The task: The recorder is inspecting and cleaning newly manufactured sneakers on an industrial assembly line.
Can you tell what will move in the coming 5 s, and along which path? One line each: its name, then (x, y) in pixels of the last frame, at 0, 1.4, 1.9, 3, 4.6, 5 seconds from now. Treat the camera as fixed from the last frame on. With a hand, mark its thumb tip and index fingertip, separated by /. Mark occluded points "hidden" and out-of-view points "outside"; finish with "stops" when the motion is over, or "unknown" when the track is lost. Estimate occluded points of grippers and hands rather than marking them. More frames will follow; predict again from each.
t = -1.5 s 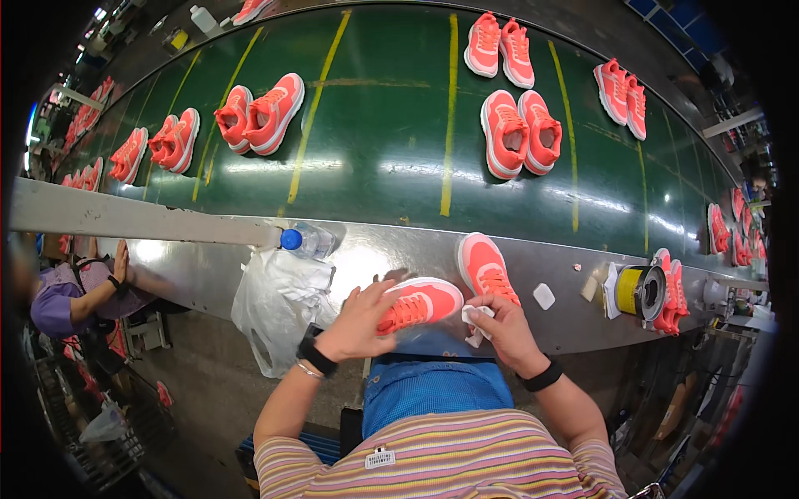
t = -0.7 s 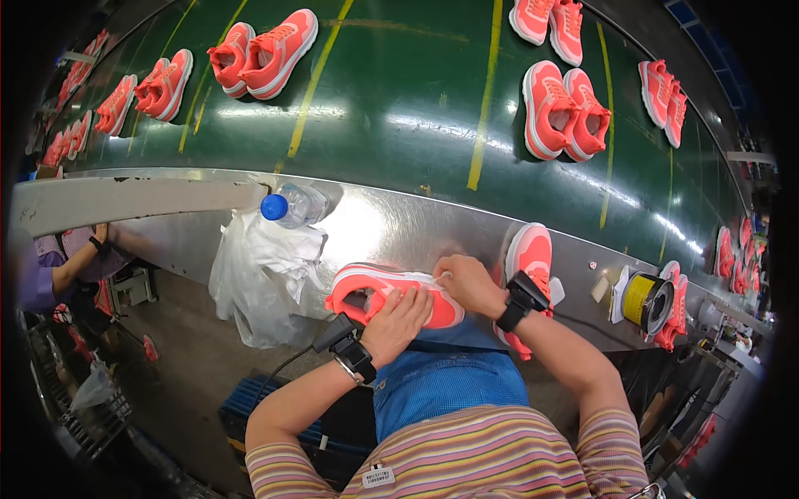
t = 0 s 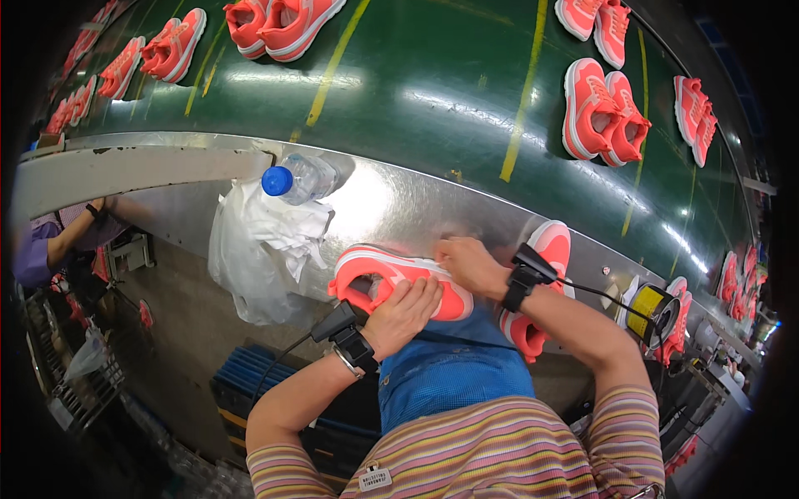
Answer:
coral sneaker with white sole: (399, 284) (389, 281) (388, 278) (383, 273) (374, 268) (373, 267)
small white cleaning cloth: (439, 263) (437, 266) (433, 261) (416, 250) stops
left hand: (419, 311)/(436, 284) (410, 304)/(429, 279) (408, 301)/(427, 276) (401, 297)/(420, 272) (394, 293)/(411, 269) (390, 291)/(406, 269)
right hand: (446, 266)/(446, 263) (441, 265)/(439, 262) (437, 261)/(436, 259) (418, 250)/(420, 247) (433, 264)/(427, 261) (431, 263)/(423, 262)

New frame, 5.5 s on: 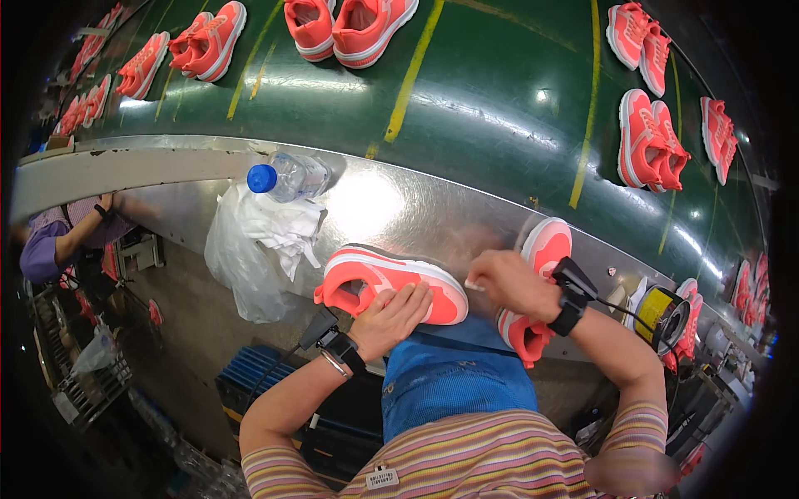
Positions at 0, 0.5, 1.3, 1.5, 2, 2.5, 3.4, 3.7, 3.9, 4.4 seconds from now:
coral sneaker with white sole: (392, 286) (379, 294) (372, 296) (370, 296) (380, 289) (428, 303) (463, 253) (475, 243) (476, 238) (557, 317)
coral sneaker with white sole: (536, 291) (536, 291) (536, 291) (536, 291) (536, 291) (536, 291) (537, 273) (533, 269) (533, 261) (588, 303)
small white cleaning cloth: (473, 283) (438, 276) hidden hidden hidden (605, 260) (607, 277) stops
left hand: (408, 312)/(426, 291) (408, 317)/(422, 301) (410, 317)/(426, 298) (413, 318)/(428, 298) (412, 315)/(428, 290) (355, 292)/(385, 264) (408, 251)/(411, 245) (440, 255)/(446, 237) (440, 255)/(439, 218) (442, 236)/(442, 212)
right hand: (482, 286)/(477, 285) (446, 272)/(441, 270) (355, 266)/(352, 262) (359, 269)/(356, 266) (373, 254)/(368, 253) (606, 259)/(605, 250) (537, 295)/(525, 278) (521, 286)/(521, 265) (525, 317)/(548, 300) (534, 333)/(545, 297)

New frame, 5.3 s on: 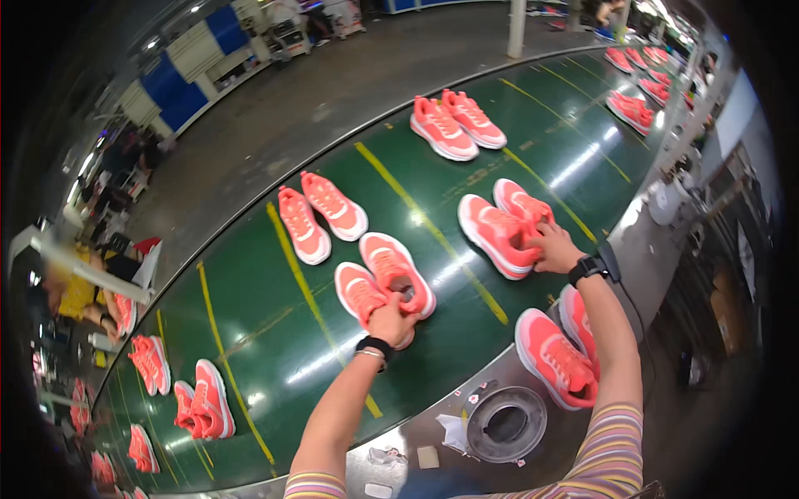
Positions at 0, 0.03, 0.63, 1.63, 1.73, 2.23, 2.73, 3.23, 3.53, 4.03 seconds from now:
coral sneaker with white sole: (496, 236) (496, 237) (502, 290) stops
coral sneaker with white sole: (526, 211) (526, 212) (543, 257) stops
coral sneaker with white sole: (365, 299) (364, 298) (277, 486) (340, 486) (341, 486) (340, 485) (317, 486) outside stops
coral sneaker with white sole: (398, 274) (400, 274) (313, 488) (381, 476) (382, 477) (382, 475) (372, 471) outside outside (359, 494)
small white cleaning cloth: (386, 457) (386, 457) (386, 457) (386, 457) (386, 457) (386, 457) (386, 457) (386, 457) (424, 431) (368, 471)
left hand: (422, 318)/(402, 293) (419, 316)/(398, 295) outside outside outside/(344, 498) outside/(342, 493) outside/(310, 491) outside outside/(331, 487) (371, 495)/(338, 484)
right hand: (541, 263)/(534, 242) (538, 263)/(531, 239) outside (403, 492)/(391, 479) (404, 492)/(391, 478) (404, 490)/(390, 477) (394, 492)/(384, 479) outside (427, 440)/(419, 431) (371, 472)/(372, 468)

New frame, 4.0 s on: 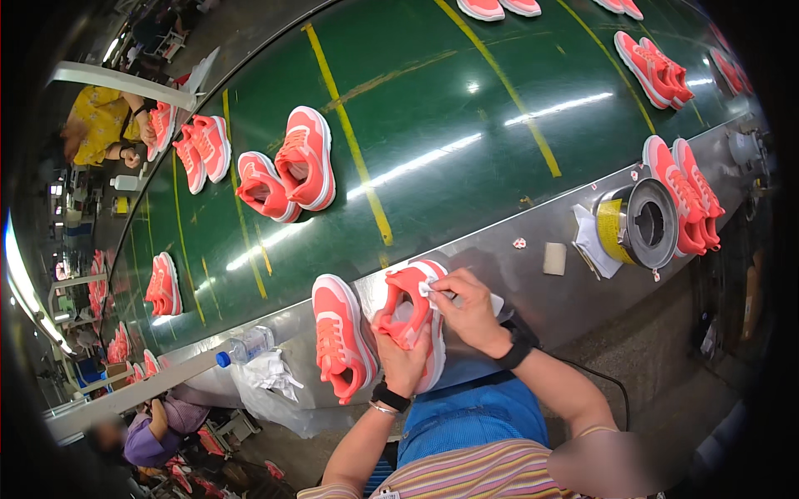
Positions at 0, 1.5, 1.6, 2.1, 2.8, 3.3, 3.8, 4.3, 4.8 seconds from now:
coral sneaker with white sole: (415, 322) (419, 317) (420, 318) (424, 317) (431, 315) (431, 317) (450, 311) stops
small white cleaning cloth: (431, 289) (434, 280) (437, 280) (432, 260) (672, 221) (665, 215) (482, 260) (482, 275) (481, 278)
left hand: (425, 328)/(387, 309) (434, 339)/(400, 319) (436, 339)/(402, 319) (439, 339)/(408, 322) (433, 337)/(405, 318) (441, 333)/(411, 312) (464, 328)/(430, 305) (461, 332)/(427, 310) (459, 335)/(425, 313)
right hand: (439, 287)/(440, 282) (445, 295)/(441, 287) (446, 296)/(443, 288) (442, 276)/(445, 271) (670, 229)/(670, 221) (666, 226)/(666, 221) (482, 274)/(480, 269) (479, 283)/(478, 279) (478, 292)/(480, 284)

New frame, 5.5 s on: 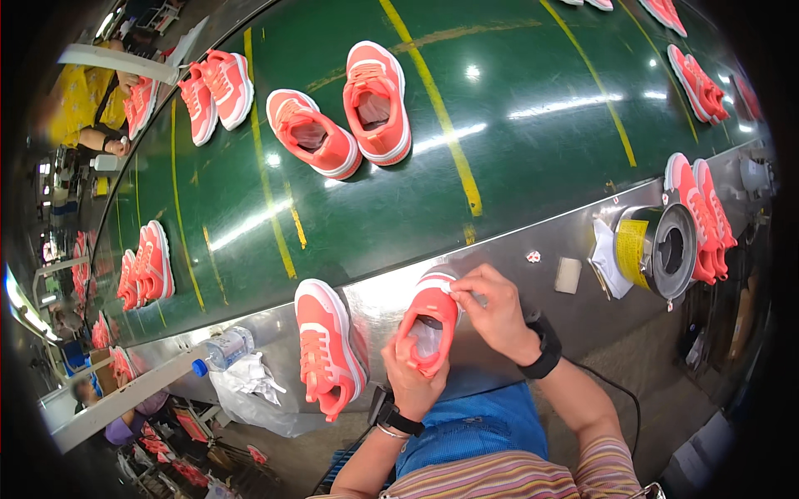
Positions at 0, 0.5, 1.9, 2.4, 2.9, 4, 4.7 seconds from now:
coral sneaker with white sole: (429, 323) (436, 328) (427, 332) (428, 333) (424, 332) (401, 333) (400, 339)
small white cleaning cloth: (449, 288) (474, 304) (456, 294) (436, 295) (443, 268) (408, 305) (412, 317)
left hand: (441, 352)/(414, 334) (445, 358)/(422, 337) (461, 346)/(450, 318) (457, 345)/(443, 315) (454, 345)/(438, 315) (400, 323)/(345, 285) (403, 325)/(356, 285)
right hand: (455, 291)/(454, 285) (484, 304)/(479, 300) (460, 297)/(455, 295) (443, 291)/(441, 289) (442, 268)/(438, 266) (415, 305)/(416, 297) (413, 307)/(419, 307)

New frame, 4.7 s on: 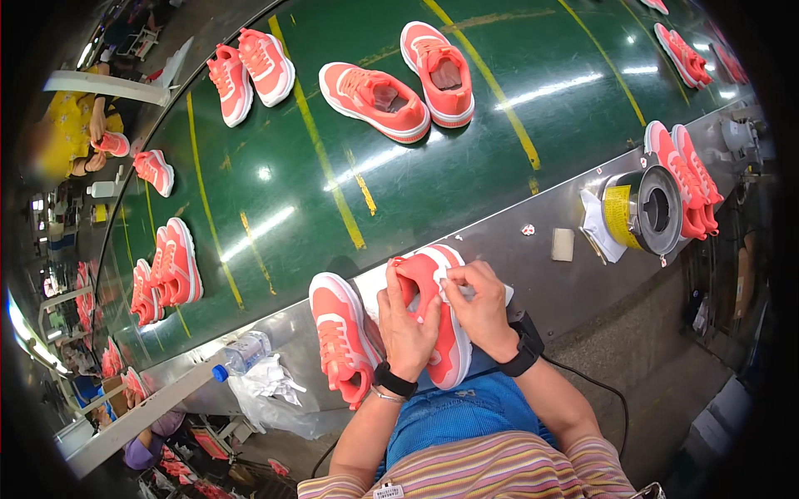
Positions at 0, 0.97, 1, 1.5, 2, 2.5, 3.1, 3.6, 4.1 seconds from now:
coral sneaker with white sole: (433, 312) (436, 315) (434, 316) (428, 314) (426, 318) (418, 321) (414, 322) (411, 323) (410, 328)
small white cleaning cloth: (444, 288) (439, 245) (438, 246) (445, 255) (425, 251) (414, 258) (443, 344) (436, 313) (416, 243)
left hand: (434, 299)/(388, 263) (439, 303)/(397, 266) (438, 303)/(397, 266) (431, 307)/(387, 270) (434, 308)/(392, 271) (428, 311)/(386, 274) (418, 313)/(373, 279) stops
right hand: (444, 278)/(449, 277) (441, 253)/(443, 247) (440, 252)/(441, 245) (447, 259)/(443, 241) (438, 260)/(434, 253) (427, 265)/(417, 254) (459, 340)/(453, 337) (445, 319)/(442, 311) (427, 267)/(418, 251)

